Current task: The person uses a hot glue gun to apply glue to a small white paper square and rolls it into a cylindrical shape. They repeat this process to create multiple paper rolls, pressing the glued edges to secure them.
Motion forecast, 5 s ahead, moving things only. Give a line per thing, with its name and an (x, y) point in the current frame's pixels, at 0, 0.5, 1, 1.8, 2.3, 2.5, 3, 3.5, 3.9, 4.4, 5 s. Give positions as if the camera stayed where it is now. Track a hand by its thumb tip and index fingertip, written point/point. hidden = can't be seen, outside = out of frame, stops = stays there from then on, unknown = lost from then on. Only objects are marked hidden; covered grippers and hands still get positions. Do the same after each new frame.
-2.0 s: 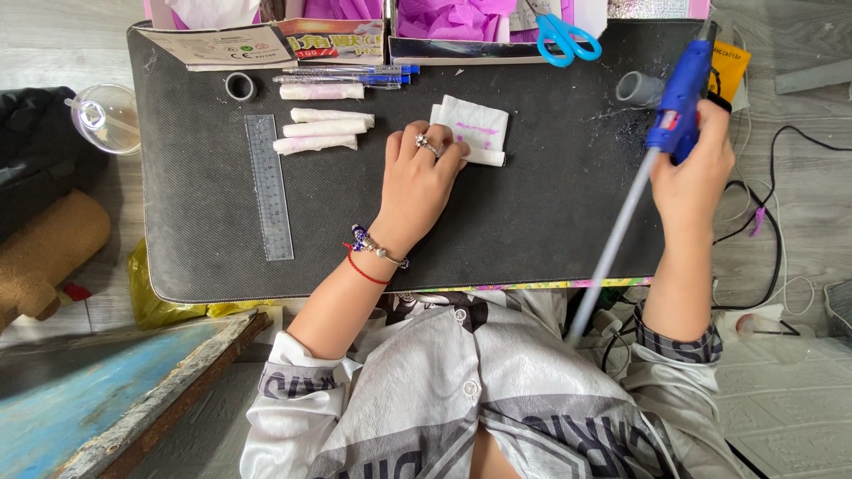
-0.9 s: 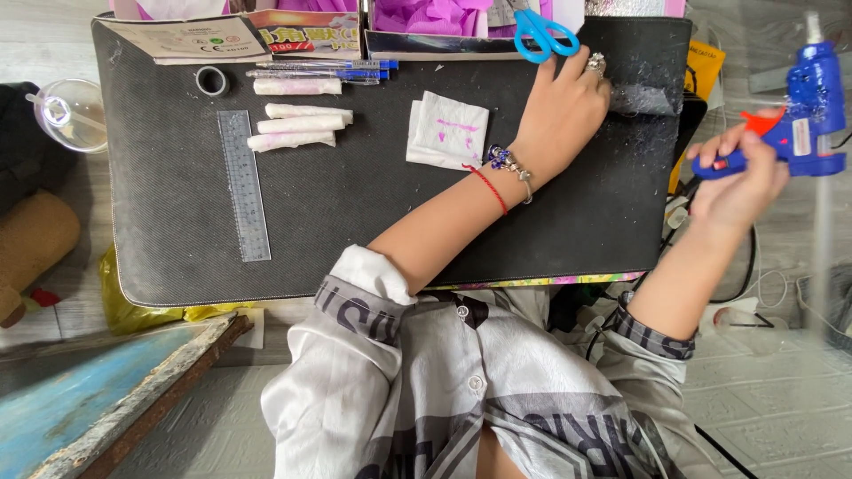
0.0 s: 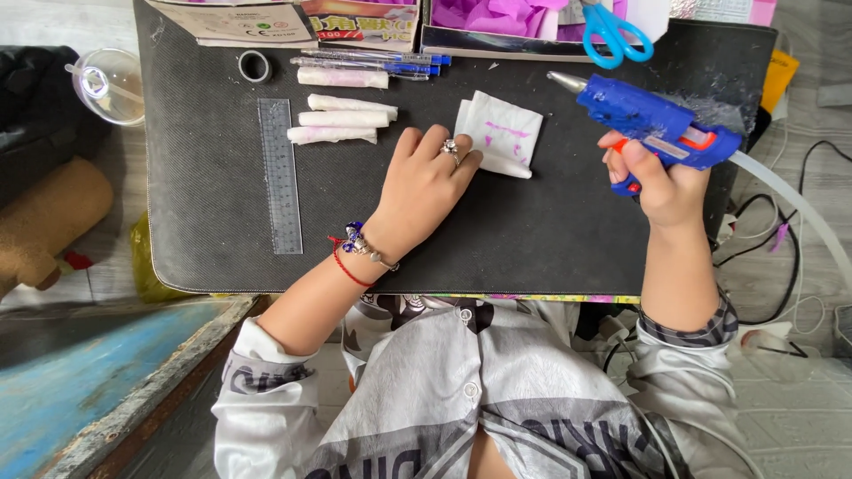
blue hot glue gun: (648, 122) (601, 129) (547, 151) (540, 148) (556, 141) (578, 136) (606, 130) (600, 134) (600, 133) (582, 138) (545, 148)
left hand: (459, 145)/(467, 153) (479, 150)/(473, 155) (486, 160)/(473, 161) (486, 157)/(475, 161) (494, 162)/(489, 160) (497, 163)/(494, 163) (494, 165)/(505, 164) (481, 163)/(490, 170) (481, 172)/(494, 163) (476, 161)/(481, 160) (484, 156)/(473, 162)
right hand: (630, 141)/(605, 144) (558, 160)/(584, 125) (524, 170)/(545, 157) (525, 160)/(543, 154) (528, 154)/(554, 152) (544, 146)/(568, 153) (576, 148)/(592, 145) (573, 155)/(591, 144) (572, 153)/(590, 141) (560, 156)/(581, 152) (534, 160)/(546, 159)

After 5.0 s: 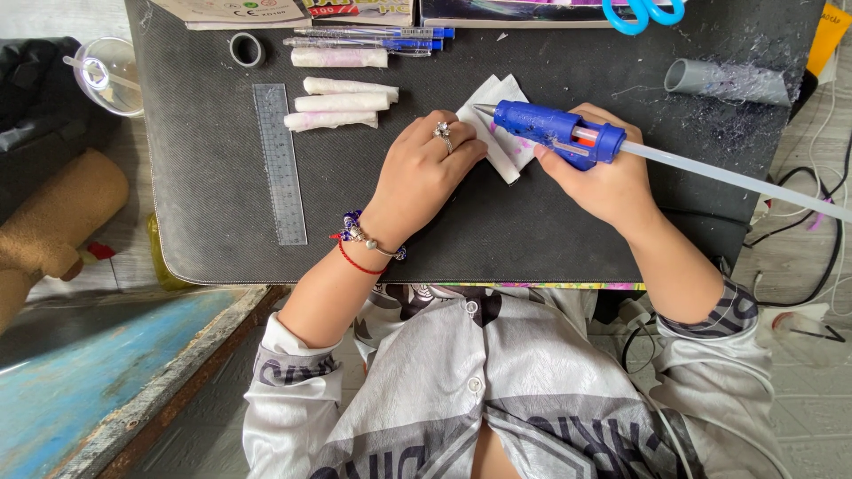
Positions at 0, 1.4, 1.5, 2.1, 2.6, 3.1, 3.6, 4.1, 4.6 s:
blue hot glue gun: (555, 130) (563, 136) (567, 135) (569, 138) (576, 135) stops
right hand: (543, 144)/(556, 143) (563, 144)/(579, 162) (564, 145)/(579, 163) (568, 152)/(585, 167) (568, 151)/(587, 158) (569, 148)/(595, 163) stops

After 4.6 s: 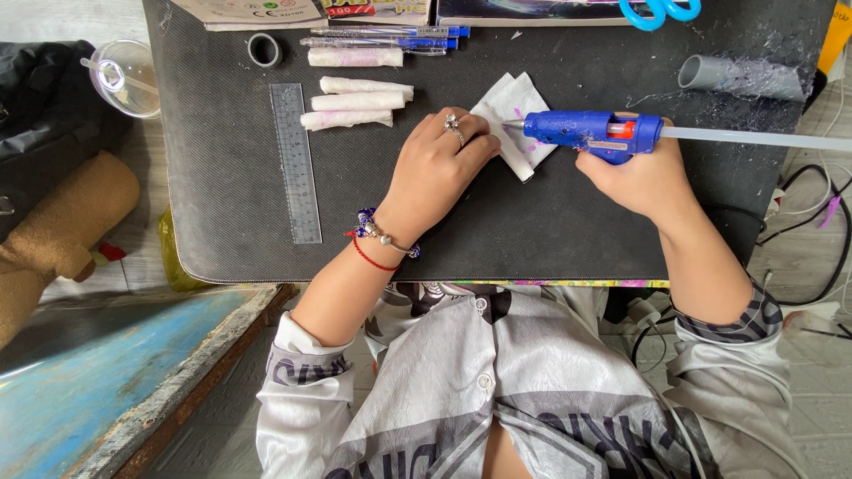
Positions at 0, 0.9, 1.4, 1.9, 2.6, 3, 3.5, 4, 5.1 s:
blue hot glue gun: (588, 132) (600, 149) (605, 160) (605, 137) (594, 135) (594, 136) (598, 144) (606, 153) (610, 157)
right hand: (584, 144)/(609, 163) (596, 158)/(623, 181) (601, 179)/(635, 191) (584, 161)/(595, 157) (580, 157)/(607, 165) (591, 160)/(621, 170) (593, 165)/(624, 178) (601, 174)/(632, 187) (604, 177)/(638, 190)

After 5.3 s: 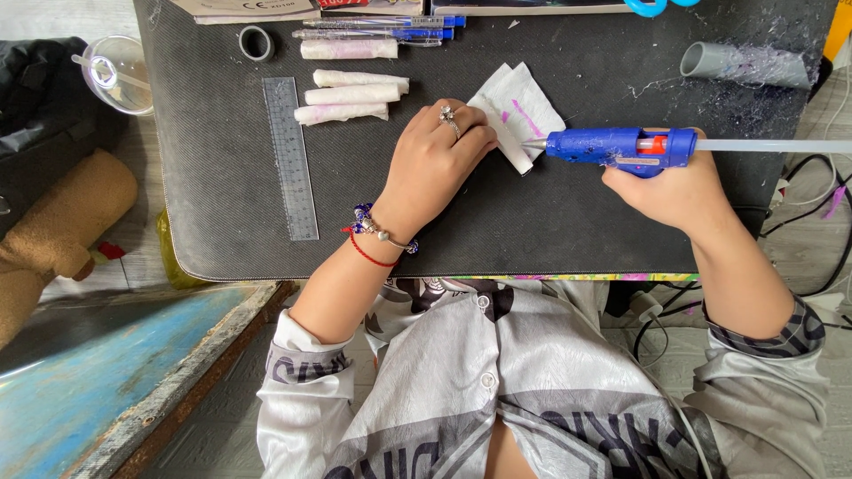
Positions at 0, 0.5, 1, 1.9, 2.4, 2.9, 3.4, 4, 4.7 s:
blue hot glue gun: (618, 148) (625, 164) (625, 175) (761, 78) (756, 85) stops
white paper square with pink marks: (516, 116) (516, 116) (517, 118) (517, 120) (518, 119) (519, 115) (521, 115) (536, 127) (533, 128)
left hand: (493, 129)/(481, 136) (494, 130)/(481, 138) (494, 133)/(483, 138) (494, 132)/(483, 139) (487, 130)/(485, 142) (499, 130)/(490, 140) (508, 140)/(501, 147) (528, 153)/(512, 169) (530, 155)/(512, 166)
right hand: (611, 169)/(643, 182) (621, 184)/(656, 197) (620, 193)/(648, 205) (735, 109)/(793, 86) (563, 186)/(581, 199) (579, 167)/(582, 186) (579, 172)/(584, 193) (611, 123)/(582, 119) (607, 102)/(550, 106)

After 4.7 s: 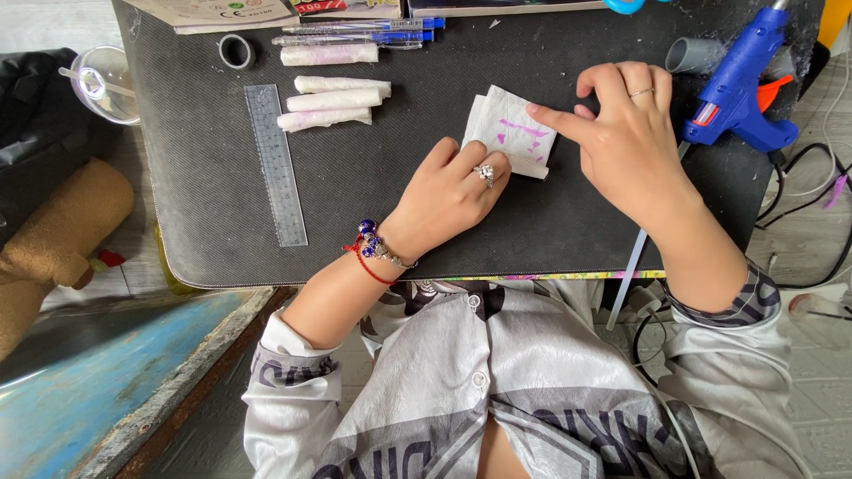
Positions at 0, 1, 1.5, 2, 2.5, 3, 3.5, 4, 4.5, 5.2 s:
white paper square with pink marks: (513, 132) (531, 142) (532, 142) (533, 143) (535, 140) (533, 137) (535, 136) (521, 130) (509, 136) (502, 144)
left hand: (510, 159)/(492, 170) (494, 137)/(497, 155) (486, 130)/(498, 146) (498, 132)/(504, 134) (500, 125)/(507, 137) (494, 121)/(504, 135) (498, 119)/(502, 132) (495, 156)/(496, 126) (474, 135)/(479, 156) (485, 155)/(490, 163)
right hand: (587, 103)/(530, 108) (586, 101)/(526, 110) (586, 101)/(526, 113) (587, 101)/(530, 112) (585, 100)/(530, 108) (557, 113)/(547, 99) (545, 119)/(563, 120) (529, 152)/(547, 151) (516, 151)/(525, 160) (509, 164)/(522, 160)

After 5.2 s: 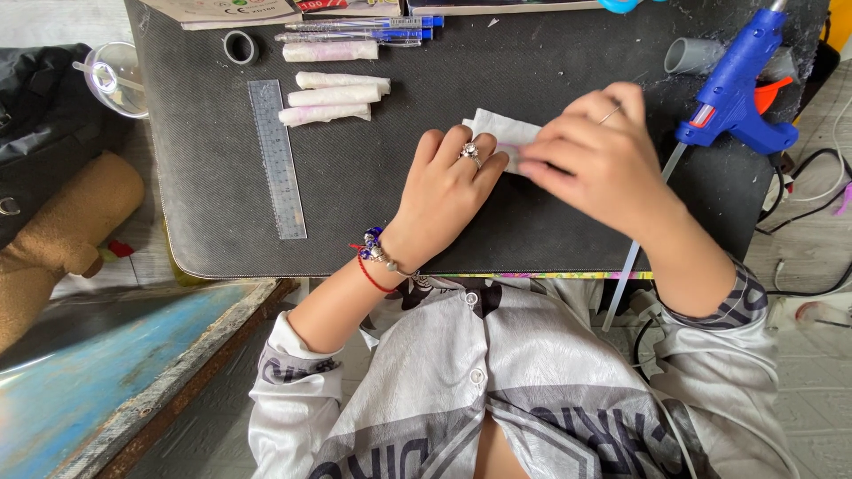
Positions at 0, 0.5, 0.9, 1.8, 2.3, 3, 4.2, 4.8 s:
white paper square with pink marks: (505, 138) (498, 158) (499, 158) (504, 156) (497, 157) (501, 163) stops
left hand: (487, 150)/(492, 158) (471, 164)/(483, 171) (488, 167)/(493, 172) (494, 161)/(484, 175) (460, 167)/(454, 169) (474, 179)/(466, 179) (498, 169)/(486, 171) (486, 168)/(481, 171)
right hand: (511, 158)/(524, 154) (514, 143)/(511, 144) (515, 143)/(509, 144) (515, 183)/(522, 183) (523, 180)/(529, 182) (534, 179)/(534, 179) (527, 172)/(530, 175) (533, 170)/(533, 173)

